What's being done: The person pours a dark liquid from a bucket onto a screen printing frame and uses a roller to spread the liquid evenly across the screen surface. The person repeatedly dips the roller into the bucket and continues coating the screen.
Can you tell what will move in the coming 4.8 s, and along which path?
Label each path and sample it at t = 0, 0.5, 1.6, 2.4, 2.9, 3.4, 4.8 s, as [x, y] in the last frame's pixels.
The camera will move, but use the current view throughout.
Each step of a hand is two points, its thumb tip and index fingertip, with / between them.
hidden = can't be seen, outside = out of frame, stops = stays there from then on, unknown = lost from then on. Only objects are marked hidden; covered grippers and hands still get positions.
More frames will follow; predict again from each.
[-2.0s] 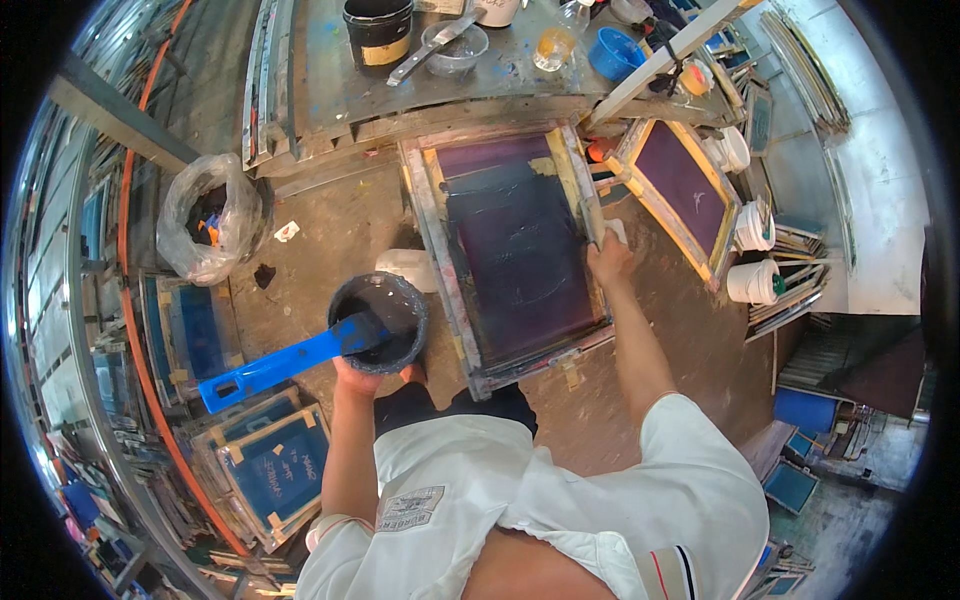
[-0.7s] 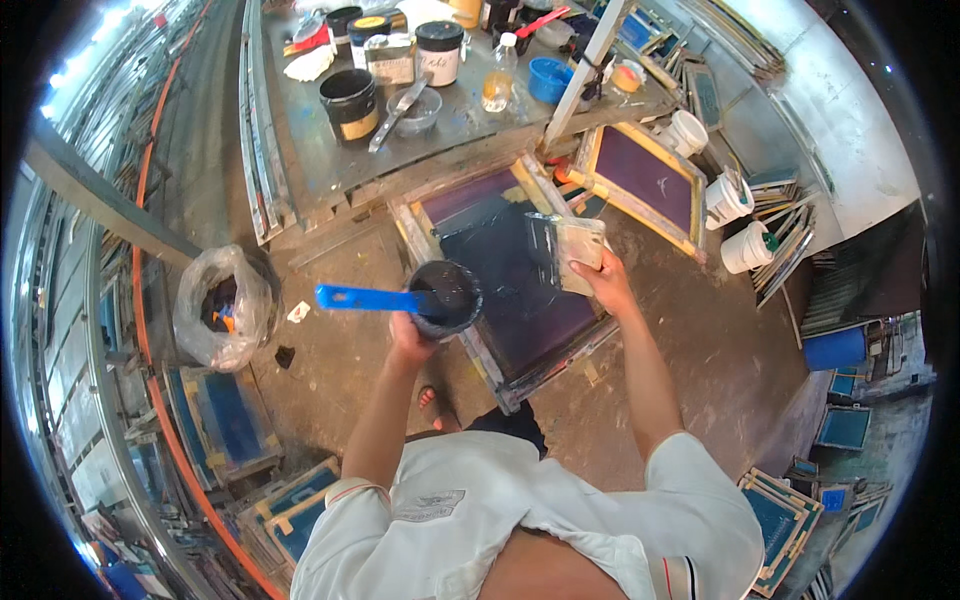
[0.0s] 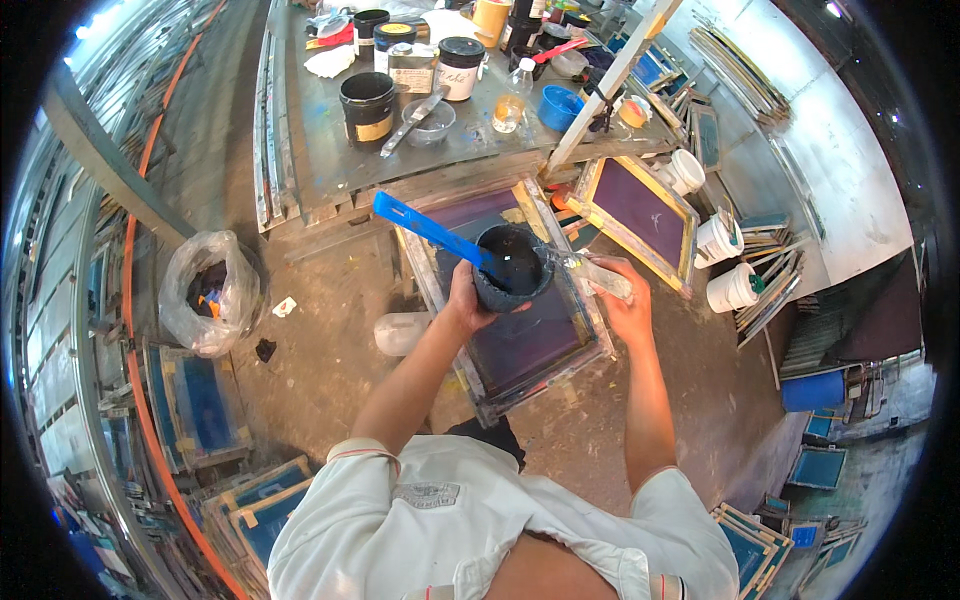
black ink pot: [511, 267] [476, 278] [539, 480] [551, 463] [537, 412] [560, 316] [504, 429]
blue plastic spatula: [438, 234] [396, 270] [542, 541] [552, 528] [511, 473] [507, 337] [480, 498]
wooden squeegee: [593, 273] [592, 231] [510, 229] [561, 321] [587, 297] [659, 268] [535, 292]
left hand: [477, 244]/[514, 246] [436, 263]/[474, 257] [522, 496]/[516, 462] [534, 478]/[530, 448] [517, 431]/[522, 408] [529, 327]/[545, 305] [482, 448]/[485, 419]
right hand: [591, 284]/[596, 262] [589, 252]/[595, 235] [515, 233]/[500, 225] [566, 319]/[557, 327] [602, 298]/[591, 289] [653, 281]/[652, 269] [549, 302]/[548, 291]

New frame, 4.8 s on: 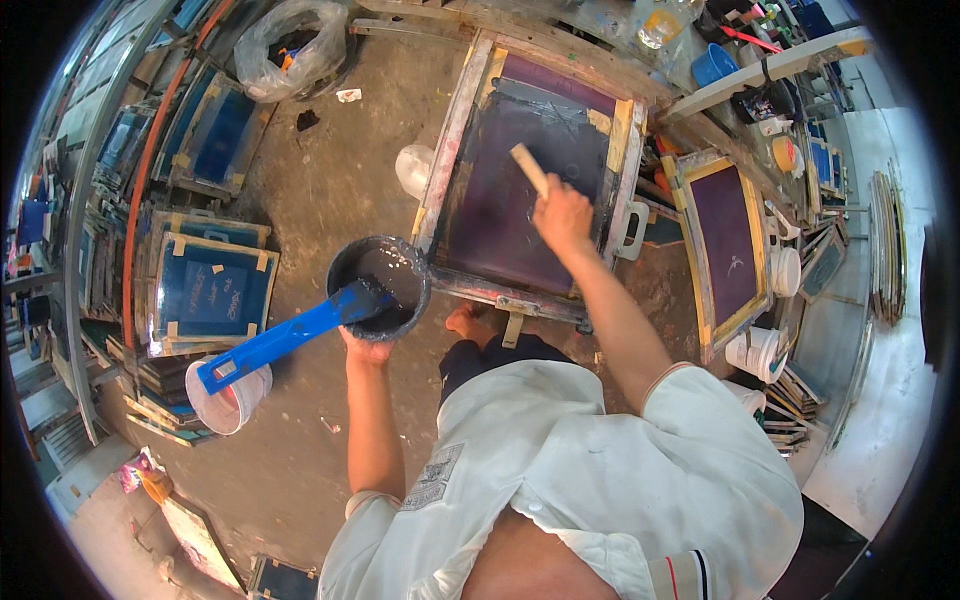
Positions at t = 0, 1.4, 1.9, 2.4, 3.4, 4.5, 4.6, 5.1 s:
black ink pot: [378, 288] [516, 204] [489, 223] [419, 214] [385, 296] [521, 309] [531, 337] [491, 392]
blue plastic spatula: [290, 334] [397, 175] [377, 207] [302, 245] [289, 335] [360, 306] [384, 323] [380, 480]
wooden squeegee: [535, 175] [626, 201] [680, 178] [593, 172] [561, 261] [693, 267] [700, 325] [587, 191]
left hand: [336, 284]/[370, 261] [450, 178]/[512, 175] [415, 196]/[485, 188] [359, 207]/[418, 188] [342, 293]/[390, 267] [442, 291]/[509, 272] [458, 321]/[525, 298] [441, 398]/[485, 346]
right hand: [543, 199]/[552, 187] [634, 221]/[642, 195] [675, 207]/[697, 173] [605, 195]/[608, 171] [581, 282]/[582, 266] [678, 294]/[692, 271] [688, 346]/[714, 318] [617, 201]/[603, 181]

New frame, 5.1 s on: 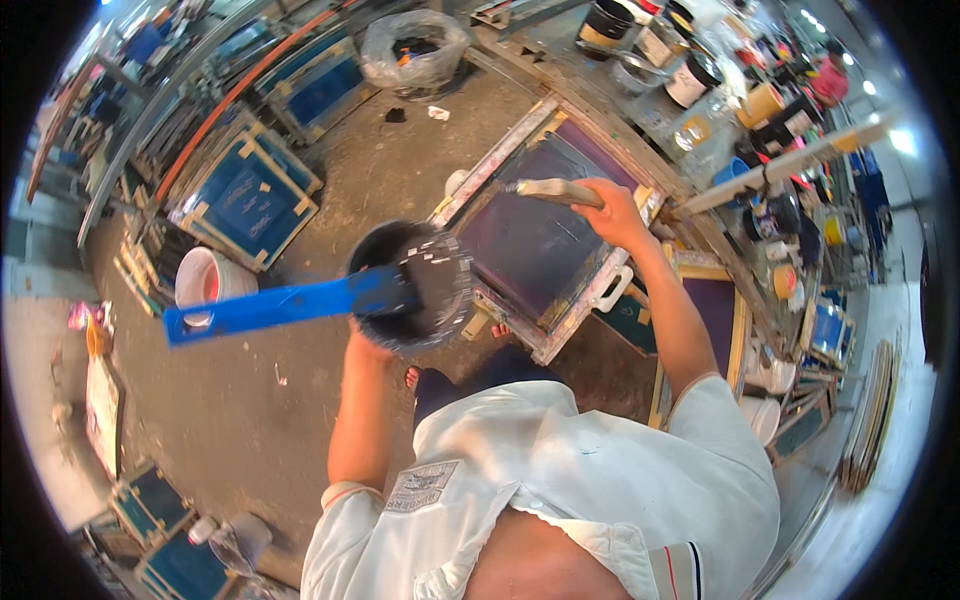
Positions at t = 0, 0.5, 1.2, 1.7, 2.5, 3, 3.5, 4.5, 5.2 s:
black ink pot: [410, 285] [399, 450] [427, 465] [402, 449] [351, 386] [244, 327] [231, 308] [341, 130] [412, 5]
blue plastic spatula: [285, 304] [362, 523] [405, 541] [371, 524] [293, 445] [190, 351] [174, 326] [266, 99] outside
wooden squeegee: [555, 192] [494, 206] [569, 241] [525, 171] [591, 158] [561, 176] [539, 208] [596, 98] outside
left hand: [370, 262]/[423, 246] [371, 451]/[388, 402] [407, 472]/[409, 423] [380, 453]/[389, 402] [327, 383]/[355, 343] [227, 320]/[261, 295] [217, 297]/[251, 280] [318, 104]/[350, 113] outside
right hand: [578, 209]/[570, 187] [500, 209]/[486, 212] [577, 242]/[570, 249] [539, 168]/[518, 166] [602, 171]/[606, 151] [571, 193]/[581, 175] [544, 224]/[556, 211] [586, 113]/[619, 106] outside

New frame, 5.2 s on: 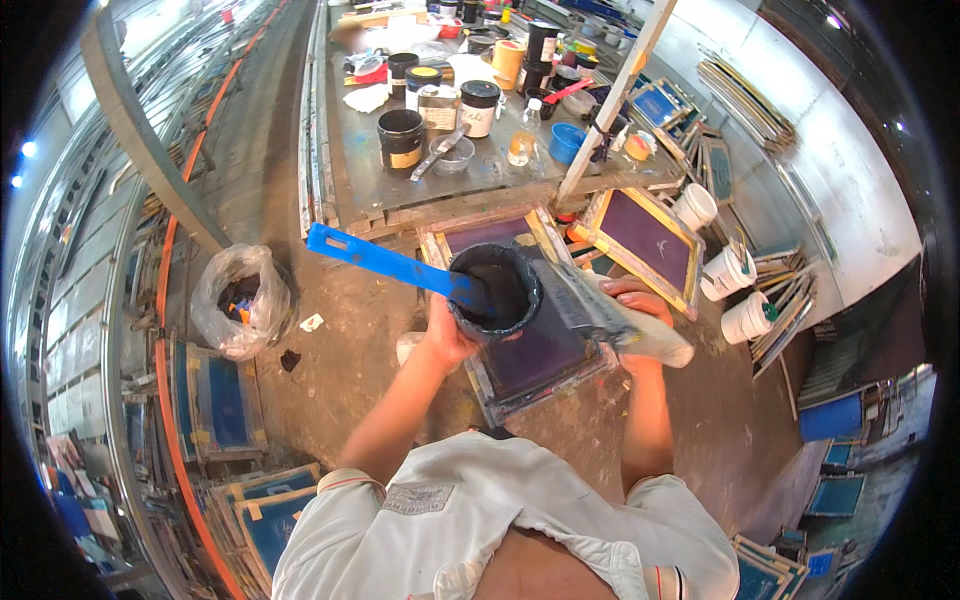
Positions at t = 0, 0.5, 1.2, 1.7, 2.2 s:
black ink pot: [494, 291] [400, 311] [410, 195] [360, 155] [319, 100]
blue plastic spatula: [393, 264] [298, 293] [333, 175] [305, 135] [290, 96]
wooden squeegee: [615, 313] [556, 282] [549, 159] [403, 132] [454, 167]
left hand: [448, 267]/[498, 268] [362, 285]/[397, 279] [387, 173]/[432, 177] [341, 138]/[377, 145] [301, 95]/[313, 98]
right hand: [610, 327]/[621, 301] [545, 296]/[555, 275] [540, 175]/[556, 167] [409, 139]/[420, 126] [445, 169]/[461, 173]

